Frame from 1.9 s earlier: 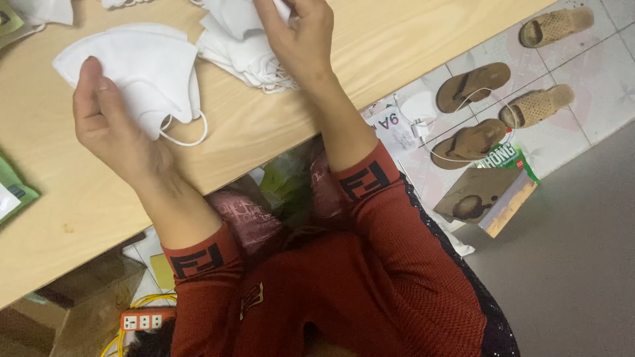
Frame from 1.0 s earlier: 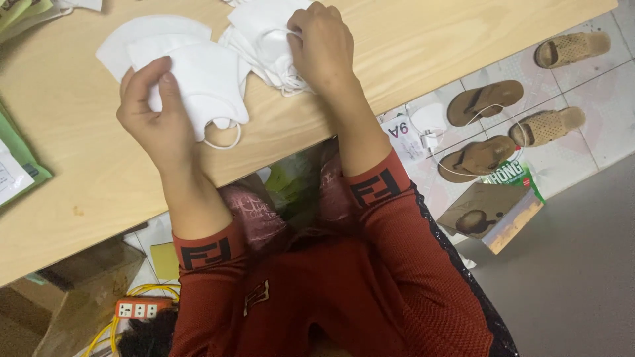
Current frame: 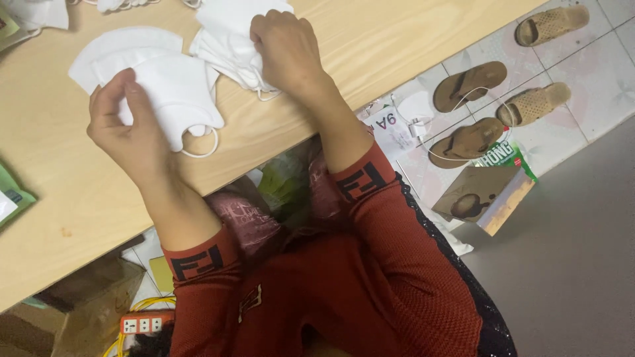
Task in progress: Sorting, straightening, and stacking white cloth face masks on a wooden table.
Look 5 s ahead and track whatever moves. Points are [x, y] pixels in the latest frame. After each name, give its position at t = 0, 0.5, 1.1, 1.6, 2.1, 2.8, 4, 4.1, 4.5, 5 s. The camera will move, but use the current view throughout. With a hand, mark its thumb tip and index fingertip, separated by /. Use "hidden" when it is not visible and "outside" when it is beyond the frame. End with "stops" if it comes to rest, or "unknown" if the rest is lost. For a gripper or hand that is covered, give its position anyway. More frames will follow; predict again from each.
stack of white face masks: [164, 94] [159, 93] [166, 96] [162, 98] [162, 96] [168, 100] [176, 99] [175, 99] [177, 99] [172, 98]
white face mask: [233, 25] [170, 86] [171, 92] [170, 94] [169, 92] hidden hidden hidden hidden hidden
white face mask: hidden [247, 34] [234, 39] [235, 40] [221, 39] [168, 96] hidden hidden hidden hidden
white face mask: hidden hidden hidden hidden hidden hidden [242, 39] [242, 39] [242, 39] [231, 28]
left hand: [131, 85]/[132, 73] [135, 81]/[131, 68] [123, 87]/[97, 62] [127, 93]/[136, 79] [125, 91]/[127, 76] [124, 92]/[129, 85] [134, 89]/[125, 73] [134, 91]/[114, 67] [137, 91]/[142, 76] [134, 95]/[137, 78]
right hand: [267, 45]/[260, 43] [195, 108]/[192, 106] [271, 35]/[266, 41] [268, 47]/[264, 32] [248, 29]/[242, 23] [264, 18]/[281, 6] [259, 27]/outside [258, 28]/outside [263, 25]/outside outside

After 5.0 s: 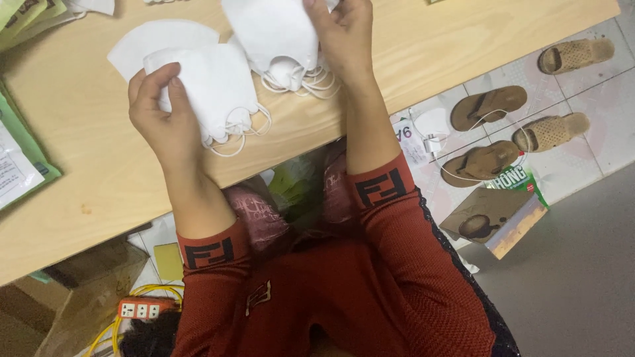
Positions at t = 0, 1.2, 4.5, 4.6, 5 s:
white face mask: [273, 30] [217, 89] hidden hidden hidden
left hand: [172, 84]/[176, 69] [178, 76]/[183, 72] stops
right hand: outside outside [286, 19]/outside [286, 19]/outside [286, 27]/[300, 10]

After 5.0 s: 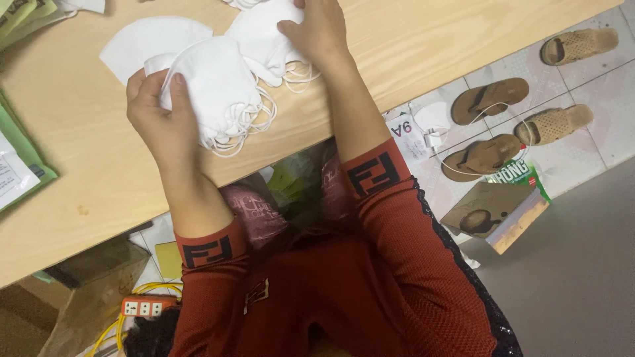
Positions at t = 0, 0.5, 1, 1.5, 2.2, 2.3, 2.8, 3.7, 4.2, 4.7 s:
white face mask: [263, 35] [271, 16] [208, 74] [212, 76] hidden hidden hidden hidden hidden hidden
white face mask: hidden hidden [288, 28] [264, 37] [217, 68] [214, 84] [208, 76] hidden hidden hidden
white face mask: hidden hidden hidden hidden [278, 21] [278, 21] [267, 35] [210, 77] [216, 73] [210, 78]
white face mask: hidden hidden hidden hidden hidden hidden hidden [262, 38] [266, 34] [255, 25]
left hand: [175, 77]/[177, 71] [174, 77]/[176, 72] [177, 75]/[171, 53] [179, 79]/[175, 60] [181, 71]/[182, 61] [183, 77]/[177, 62] [171, 81]/[176, 69] [179, 81]/[154, 57] [182, 80]/[186, 70] [175, 75]/[182, 69]
right hand: [282, 23]/[296, 6] outside [228, 60]/[228, 43] [280, 40]/[292, 20] [238, 57]/[241, 49] [230, 66]/[232, 56] [287, 35]/[299, 23] [273, 29]/[286, 11] [293, 29]/[296, 19] outside

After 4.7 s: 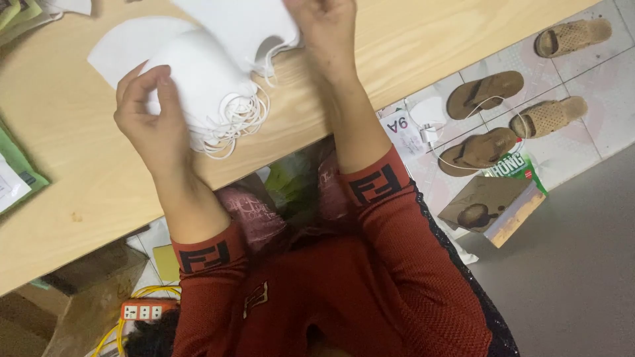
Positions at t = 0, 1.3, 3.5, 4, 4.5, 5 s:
stack of white face masks: hidden hidden [187, 77] [187, 75] [188, 74] [165, 76]
white face mask: [243, 25] [200, 75] hidden hidden hidden hidden
white face mask: hidden hidden [277, 19] [240, 34] [200, 51] [159, 68]
left hand: [162, 78]/[169, 71] [152, 76]/[161, 69] [147, 83]/[152, 66] [148, 81]/[153, 64] [147, 71]/[157, 63] [125, 78]/[86, 60]

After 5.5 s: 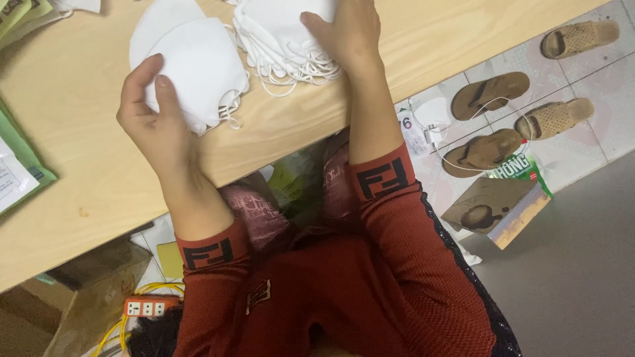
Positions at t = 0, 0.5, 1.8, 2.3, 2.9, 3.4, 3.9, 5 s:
stack of white face masks: [196, 74] [196, 76] [209, 78] [205, 78] [202, 92] [196, 88] [200, 80] [191, 74]
white face mask: [283, 22] hidden [211, 74] [206, 74] hidden hidden hidden hidden
white face mask: hidden hidden [278, 27] [275, 30] [214, 54] [230, 45] [203, 60] [189, 67]
left hand: [161, 80]/[159, 62] [147, 72]/[159, 64] [180, 88]/[181, 74] [174, 86]/[174, 70] [165, 76]/[177, 102] [158, 77]/[174, 88] [156, 75]/[153, 59] [153, 84]/[157, 68]

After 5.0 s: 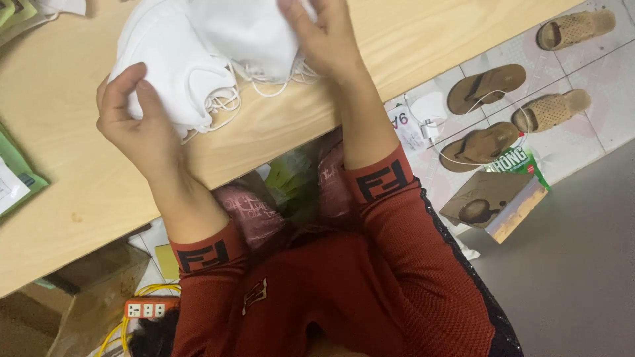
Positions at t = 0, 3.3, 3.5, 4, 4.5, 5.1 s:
stack of white face masks: [179, 74] [199, 81] [191, 77] [192, 78] [191, 79] [200, 90]
white face mask: hidden [204, 71] [190, 69] [192, 72] [190, 73] hidden
white face mask: hidden [300, 18] [300, 18] [282, 20] [258, 21] [188, 67]
left hand: [140, 86]/[144, 69] [157, 75]/[159, 67] [147, 76]/[147, 69] [147, 76]/[146, 69] [145, 75]/[147, 67] [158, 76]/[159, 63]
right hand: outside [230, 23]/[229, 17] unknown

